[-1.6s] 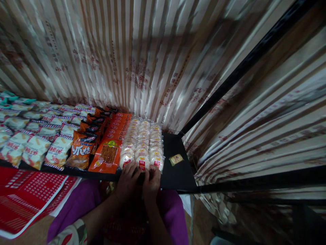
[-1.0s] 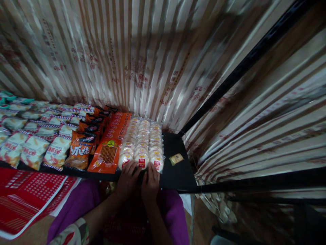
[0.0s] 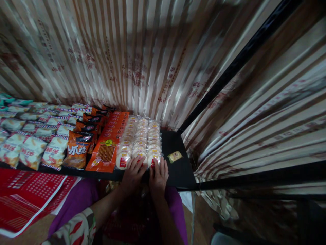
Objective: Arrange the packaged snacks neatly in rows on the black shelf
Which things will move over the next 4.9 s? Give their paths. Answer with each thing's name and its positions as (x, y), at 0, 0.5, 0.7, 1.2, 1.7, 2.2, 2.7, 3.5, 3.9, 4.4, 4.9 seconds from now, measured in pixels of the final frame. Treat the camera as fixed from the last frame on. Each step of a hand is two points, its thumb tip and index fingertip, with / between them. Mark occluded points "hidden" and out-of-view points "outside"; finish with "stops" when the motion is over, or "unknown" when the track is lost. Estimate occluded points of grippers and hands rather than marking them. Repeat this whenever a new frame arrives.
left hand: (144, 172)/(147, 165) (142, 169)/(145, 163) (142, 169)/(146, 163) (142, 170)/(146, 162) (119, 173)/(121, 163) (120, 167)/(123, 159) (124, 170)/(128, 160) (139, 137)/(139, 130) (137, 128)/(136, 122) stops
right hand: (152, 168)/(154, 160) (153, 168)/(155, 161) (153, 168)/(155, 162) (153, 169)/(154, 162) (146, 173)/(146, 164) (144, 175)/(144, 167) (154, 168)/(155, 159) (146, 136)/(147, 129) (139, 128)/(141, 123) stops

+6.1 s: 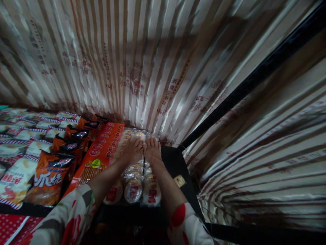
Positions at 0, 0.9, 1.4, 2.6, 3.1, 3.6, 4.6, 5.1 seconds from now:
left hand: (142, 150)/(143, 144) (165, 211)/(169, 193) (164, 210)/(166, 189) (127, 192)/(129, 174) (120, 167)/(120, 156) (124, 160)/(123, 150) (160, 211)/(165, 196) (160, 213)/(164, 196)
right hand: (145, 144)/(147, 139) (151, 152)/(151, 144) (148, 153)/(148, 146) (131, 160)/(132, 150) (130, 162)/(132, 152) (129, 160)/(132, 150) (168, 156)/(160, 149) (167, 151)/(160, 146)

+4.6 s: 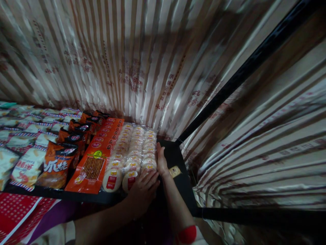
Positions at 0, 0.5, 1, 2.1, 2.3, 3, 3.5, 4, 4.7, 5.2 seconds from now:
left hand: (156, 195)/(161, 183) (157, 197)/(160, 182) (156, 198)/(161, 183) (109, 208)/(113, 190) (107, 207)/(112, 188) (111, 201)/(116, 184) (125, 188)/(124, 172) (124, 185)/(126, 172) (124, 185)/(127, 172) (123, 192)/(128, 178)

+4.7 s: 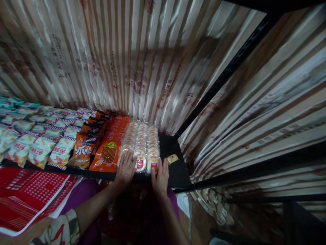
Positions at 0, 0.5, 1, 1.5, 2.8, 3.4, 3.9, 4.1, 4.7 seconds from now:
left hand: (135, 167)/(137, 157) (135, 171)/(138, 161) (124, 179)/(125, 166) (125, 178)/(127, 166) (142, 161)/(142, 151) (144, 157)/(143, 148) (158, 167)/(159, 158) (158, 169)/(158, 160) (158, 170)/(159, 158)
right hand: (154, 168)/(161, 159) (152, 171)/(160, 162) (137, 177)/(138, 164) (136, 177)/(137, 165) (152, 159)/(154, 151) (149, 154)/(150, 146) (151, 140)/(151, 135) (150, 141)/(149, 136) (149, 133)/(151, 129)

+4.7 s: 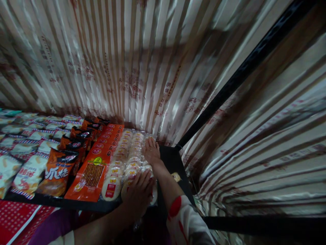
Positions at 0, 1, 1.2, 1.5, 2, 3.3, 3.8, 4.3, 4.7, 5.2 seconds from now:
left hand: (153, 196)/(155, 179) (153, 196)/(156, 178) (154, 195)/(156, 178) (151, 194)/(153, 177) (137, 188)/(140, 172) (128, 186)/(129, 172) (129, 186)/(129, 172) (127, 185)/(129, 171) (126, 187)/(129, 172) (125, 187)/(128, 173)
right hand: (143, 146)/(146, 140) (143, 142)/(148, 138) (144, 142)/(147, 137) (135, 138)/(139, 133) (132, 139)/(137, 134) (119, 138)/(125, 133) (121, 132)/(125, 129) (121, 133)/(125, 131) (118, 134)/(123, 130) (114, 141)/(119, 135)

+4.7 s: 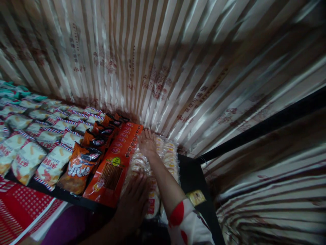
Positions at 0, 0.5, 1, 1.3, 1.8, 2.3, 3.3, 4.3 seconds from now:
left hand: (148, 200)/(152, 183) (146, 200)/(151, 184) (134, 220)/(139, 201) (127, 218)/(133, 199) (130, 234)/(139, 215) (131, 225)/(135, 205) (150, 202)/(153, 185) (159, 180)/(158, 164)
right hand: (138, 137)/(143, 131) (135, 144)/(139, 137) (134, 172)/(136, 160) (136, 176)/(137, 163) (159, 233)/(159, 213) (163, 235)/(171, 216) (153, 226)/(168, 209) (145, 214)/(163, 201)

